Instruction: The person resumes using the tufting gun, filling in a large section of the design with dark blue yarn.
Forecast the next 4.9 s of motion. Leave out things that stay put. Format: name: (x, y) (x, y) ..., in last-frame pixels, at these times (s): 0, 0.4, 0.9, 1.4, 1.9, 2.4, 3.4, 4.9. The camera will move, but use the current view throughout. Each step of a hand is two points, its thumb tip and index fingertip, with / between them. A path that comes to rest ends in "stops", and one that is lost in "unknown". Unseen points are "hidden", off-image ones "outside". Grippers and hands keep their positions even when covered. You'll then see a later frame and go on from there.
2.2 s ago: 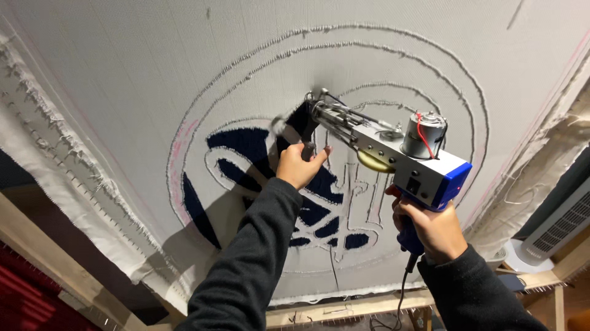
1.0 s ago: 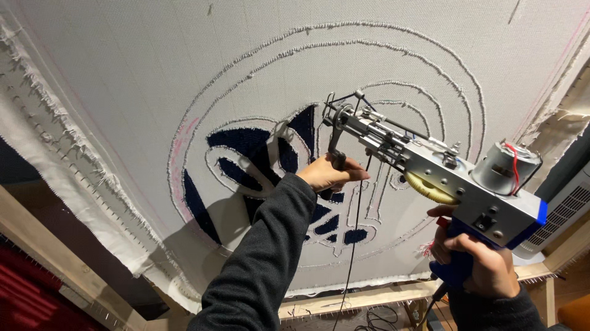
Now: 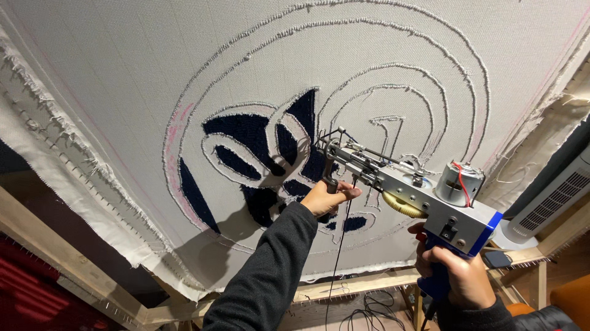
silver and blue tufting gun: (420, 202) (415, 202) (403, 192) (386, 179) (393, 175) (397, 170) (406, 158) (411, 138)
left hand: (359, 195)/(354, 195) (357, 198)/(353, 203) (353, 190)/(349, 197) (343, 172)/(339, 171) (344, 172)/(343, 166) (347, 164)/(345, 161) (350, 151)/(348, 150) (350, 140)/(350, 137)
right hand: (427, 257)/(422, 237) (420, 259)/(414, 240) (406, 246)/(395, 229) (384, 221)/(374, 213) (389, 219)/(382, 212) (398, 214)/(392, 205) (404, 204)/(402, 203) (409, 189)/(409, 185)

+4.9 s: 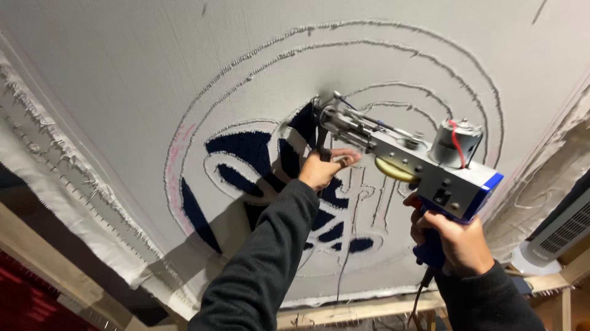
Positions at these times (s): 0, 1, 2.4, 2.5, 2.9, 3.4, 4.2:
silver and blue tufting gun: (420, 165) (475, 202) (491, 256) (490, 255) (480, 252) (457, 254) (438, 248)
left hand: (355, 165)/(355, 161) (381, 191)/(387, 183) (379, 255)/(377, 261) (383, 260)/(379, 261) (380, 267)/(376, 262) (378, 247)/(373, 248) (363, 238)/(357, 230)
right hand: (419, 222)/(418, 217) (480, 274)/(469, 276) (505, 327)/(473, 294) (507, 324)/(481, 299) outside (467, 326)/(454, 289) (438, 314)/(428, 283)

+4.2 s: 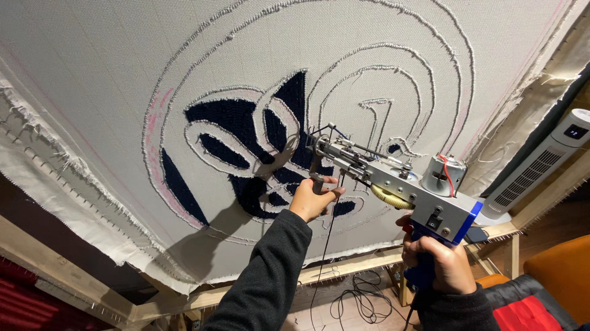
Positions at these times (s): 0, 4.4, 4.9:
silver and blue tufting gun: (411, 195) (335, 209) (335, 211)
left hand: (344, 193)/(338, 188) (271, 225)/(270, 227) (271, 225)/(271, 226)

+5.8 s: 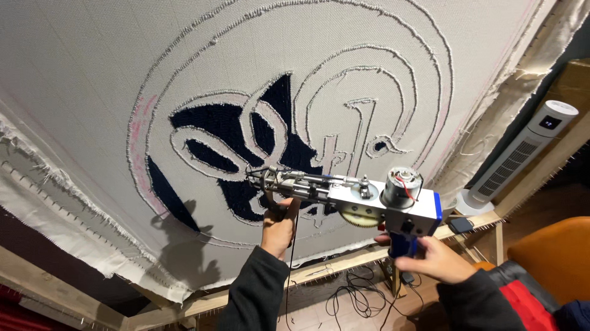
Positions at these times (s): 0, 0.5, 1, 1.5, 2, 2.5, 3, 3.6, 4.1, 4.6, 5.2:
silver and blue tufting gun: (367, 204) (369, 216) (388, 217) (393, 206) (384, 195) (383, 190) (362, 171) (361, 165) (361, 161) (366, 154) (366, 148)
left hand: (298, 204)/(300, 203) (304, 204)/(315, 207) (325, 205)/(329, 206) (335, 195)/(334, 196) (329, 186)/(330, 186) (328, 182)/(329, 185) (314, 167)/(311, 172) (306, 164)/(297, 171) (307, 162)/(296, 171) (308, 158)/(297, 167) (307, 152)/(297, 160)
right hand: (399, 267)/(390, 246) (378, 256)/(381, 246) (391, 266)/(395, 267) (399, 255)/(400, 238) (386, 241)/(386, 227) (382, 236)/(381, 223) (359, 209)/(363, 212) (352, 203)/(353, 206) (361, 202)/(358, 200) (364, 195)/(362, 196) (365, 188)/(367, 196)

